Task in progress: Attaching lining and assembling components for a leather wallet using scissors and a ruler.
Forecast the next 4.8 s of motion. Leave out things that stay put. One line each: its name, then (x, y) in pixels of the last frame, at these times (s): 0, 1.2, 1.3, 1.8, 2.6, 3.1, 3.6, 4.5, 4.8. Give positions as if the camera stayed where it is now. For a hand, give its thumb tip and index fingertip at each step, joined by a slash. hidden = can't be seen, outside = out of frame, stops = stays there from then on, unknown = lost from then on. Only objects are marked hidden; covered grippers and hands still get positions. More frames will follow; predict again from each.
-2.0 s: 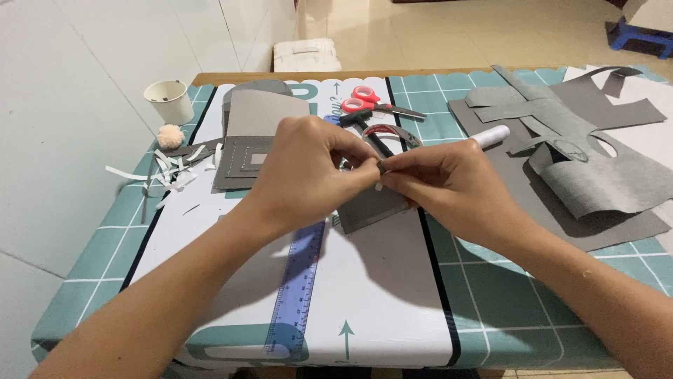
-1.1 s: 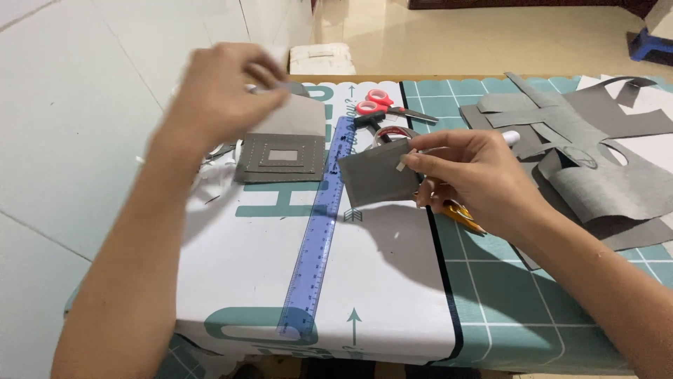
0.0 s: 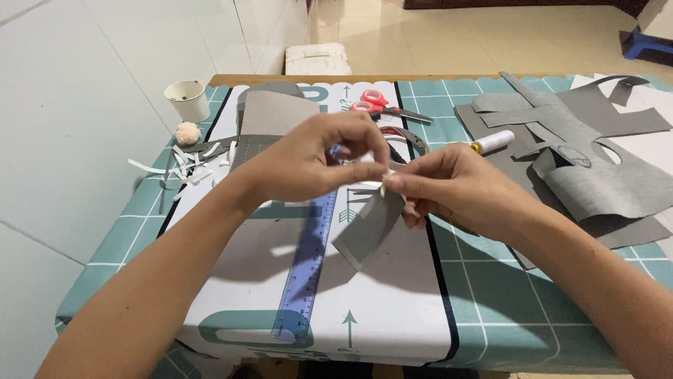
small gray leather rectangle: (368, 230) (372, 214) (347, 238) (327, 257) (408, 144) (383, 137) (392, 187) (400, 162) (401, 161)
short white tape strip: (386, 183) (370, 120) (368, 119) (363, 108) (351, 56) hidden hidden (392, 126) (397, 135)
left hand: (387, 176)/(382, 173) (361, 110)/(364, 117) (361, 116)/(356, 123) (358, 104)/(355, 114) (385, 143)/(351, 69) (364, 129)/(333, 79) (401, 170)/(380, 72) (380, 139)/(383, 127) (382, 134)/(384, 135)
right hand: (390, 184)/(378, 198) (396, 192)/(374, 152) (392, 201)/(360, 168) (338, 279)/(310, 206) (389, 159)/(413, 153) (381, 173)/(421, 102) (381, 199)/(376, 200) (394, 164)/(385, 134) (393, 166)/(383, 138)

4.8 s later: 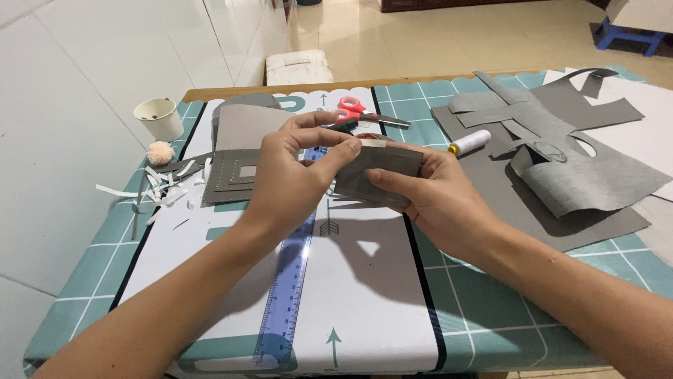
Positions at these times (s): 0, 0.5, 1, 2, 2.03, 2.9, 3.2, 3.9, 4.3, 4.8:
small gray leather rectangle: (379, 168) (380, 165) (379, 164) (379, 163) (379, 162) (380, 176) (377, 179) (381, 179) (395, 168) (381, 183)
short white tape strip: (372, 143) (370, 142) (368, 140) (368, 139) (368, 139) (373, 146) (374, 145) (371, 144) (387, 135) (372, 147)
left hand: (357, 143)/(360, 143) (358, 140)/(355, 140) (359, 140)/(351, 139) (355, 140)/(350, 138) (355, 140)/(350, 138) (360, 145)/(355, 144) (361, 144)/(355, 143) (357, 143)/(364, 146) (310, 103)/(329, 105) (366, 149)/(369, 146)
right hand: (371, 175)/(360, 146) (375, 167)/(368, 148) (374, 167)/(366, 146) (375, 167)/(365, 140) (375, 167)/(365, 140) (377, 163)/(361, 144) (378, 158)/(361, 146) (380, 149)/(360, 141) (398, 136)/(384, 144) (379, 154)/(362, 152)

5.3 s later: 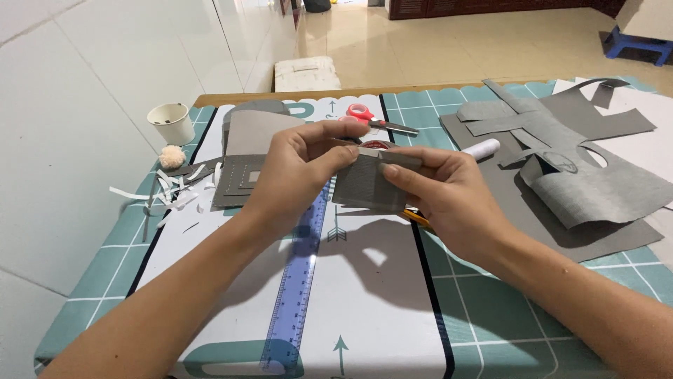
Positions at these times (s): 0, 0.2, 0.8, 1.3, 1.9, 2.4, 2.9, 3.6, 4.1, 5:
small gray leather rectangle: (373, 181) (374, 182) (372, 192) (374, 188) (381, 182) (382, 190) (381, 192) (381, 189) (383, 193) (388, 201)
short white tape strip: (368, 152) (371, 152) (361, 166) (365, 163) (376, 158) hidden hidden hidden (376, 170) (378, 175)
left hand: (357, 149)/(369, 133) (364, 150)/(382, 142) (361, 175)/(383, 151) (362, 159)/(378, 144) (373, 158)/(370, 155) (369, 167)/(378, 168) (368, 170)/(375, 167) (365, 171)/(371, 166) (370, 177)/(375, 170) (376, 178)/(378, 176)
right hand: (389, 168)/(377, 155) (387, 169)/(373, 155) (381, 179)/(373, 170) (385, 173)/(374, 162) (390, 170)/(374, 159) (386, 177)/(369, 165) (387, 178)/(367, 170) (387, 173)/(370, 166) (384, 173)/(373, 175) (384, 174)/(375, 173)

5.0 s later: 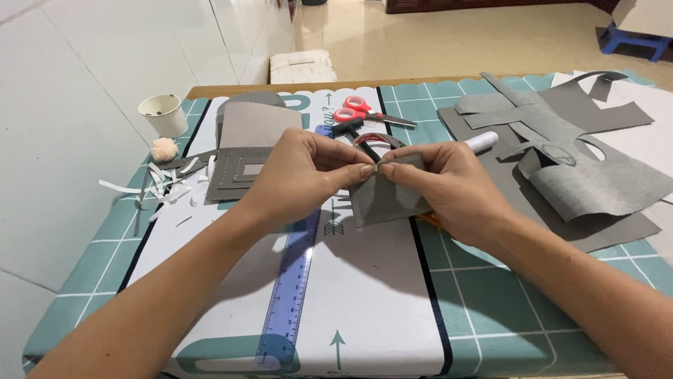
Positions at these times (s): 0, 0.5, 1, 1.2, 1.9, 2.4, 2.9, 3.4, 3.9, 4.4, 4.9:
small gray leather rectangle: (387, 194) (384, 195) (384, 195) (383, 195) (384, 201) (388, 196) (388, 196) (391, 189) (400, 176) (384, 178) (379, 173)
short white tape strip: (376, 167) (374, 169) (373, 169) (374, 169) (376, 175) (376, 167) (371, 168) (373, 162) (377, 157) (351, 146) (225, 158)
left hand: (374, 170)/(377, 168) (372, 172)/(376, 167) (372, 173)/(376, 169) (372, 171)/(375, 170) (372, 177)/(379, 178) (372, 171)/(376, 173) (371, 175)/(377, 181) (367, 166)/(375, 176) (374, 167)/(386, 164) (346, 153)/(350, 149) (202, 123)/(191, 135)
right hand: (383, 166)/(374, 166) (381, 166)/(374, 170) (380, 166)/(373, 171) (381, 167)/(374, 170) (378, 173)/(378, 181) (383, 164)/(379, 170) (381, 172)/(374, 172) (383, 164)/(375, 163) (384, 164)/(378, 163) (389, 158)/(379, 153) (394, 149)/(384, 137)

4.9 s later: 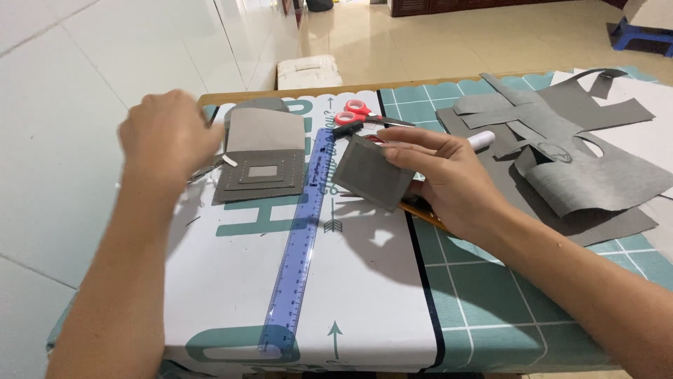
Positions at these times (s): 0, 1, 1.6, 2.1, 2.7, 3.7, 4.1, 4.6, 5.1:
small gray leather rectangle: (373, 174) (371, 184) (365, 186) (357, 181) (345, 170) (356, 266) stops
roll of double-sided tape: (368, 149) (368, 149) (368, 149) (368, 149) (368, 149) (356, 165) (372, 143) (370, 133) (372, 139)
left hand: (207, 130)/(197, 141) (372, 191)/(382, 164) (368, 185)/(367, 139) (361, 178)/(355, 138) (354, 170)/(341, 131) (352, 182)/(363, 140) (363, 166)/(353, 138) (361, 156)/(354, 130) (355, 142)/(357, 130)
right hand: (387, 150)/(378, 140) (387, 170)/(361, 134) (376, 174)/(364, 144) (373, 168)/(360, 144) (386, 154)/(371, 127) (384, 180)/(372, 173) (361, 204)/(363, 161) (375, 175)/(369, 170) (378, 175)/(362, 171)

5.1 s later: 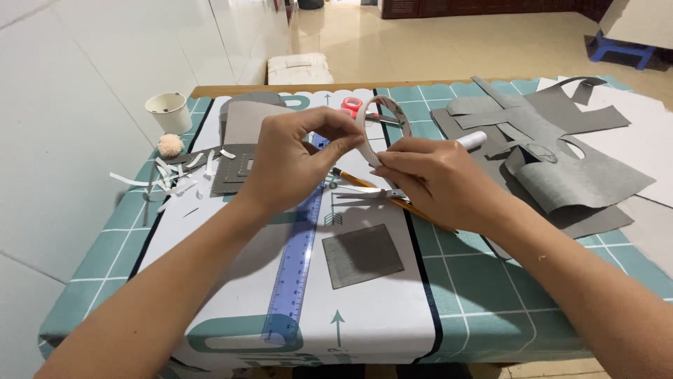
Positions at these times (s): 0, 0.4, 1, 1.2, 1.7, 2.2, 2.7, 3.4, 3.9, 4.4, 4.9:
small gray leather rectangle: (362, 256) (362, 256) (362, 256) (362, 256) (356, 260) (350, 264) stops
roll of double-sided tape: (384, 132) (385, 140) (402, 122) (422, 106) (423, 120) (422, 173) (405, 203) (414, 210) (432, 128) (375, 134) (357, 135)
left hand: (363, 135)/(367, 123) (360, 141)/(364, 132) (354, 137)/(359, 136) (365, 147)/(371, 147) (372, 265)/(400, 216) (360, 198)/(357, 172) (356, 208)/(355, 208) (349, 219)/(346, 222) (377, 168)/(368, 81) (381, 158)/(374, 95) (371, 151)/(364, 104)
right hand: (383, 169)/(368, 165) (386, 177)/(373, 173) (394, 148)/(385, 145) (410, 135)/(407, 132) (417, 147)/(416, 146) (403, 204)/(405, 198) (396, 232)/(391, 225) (400, 241)/(396, 240) (436, 152)/(427, 146) (382, 141)/(372, 144) (447, 188)/(413, 158)

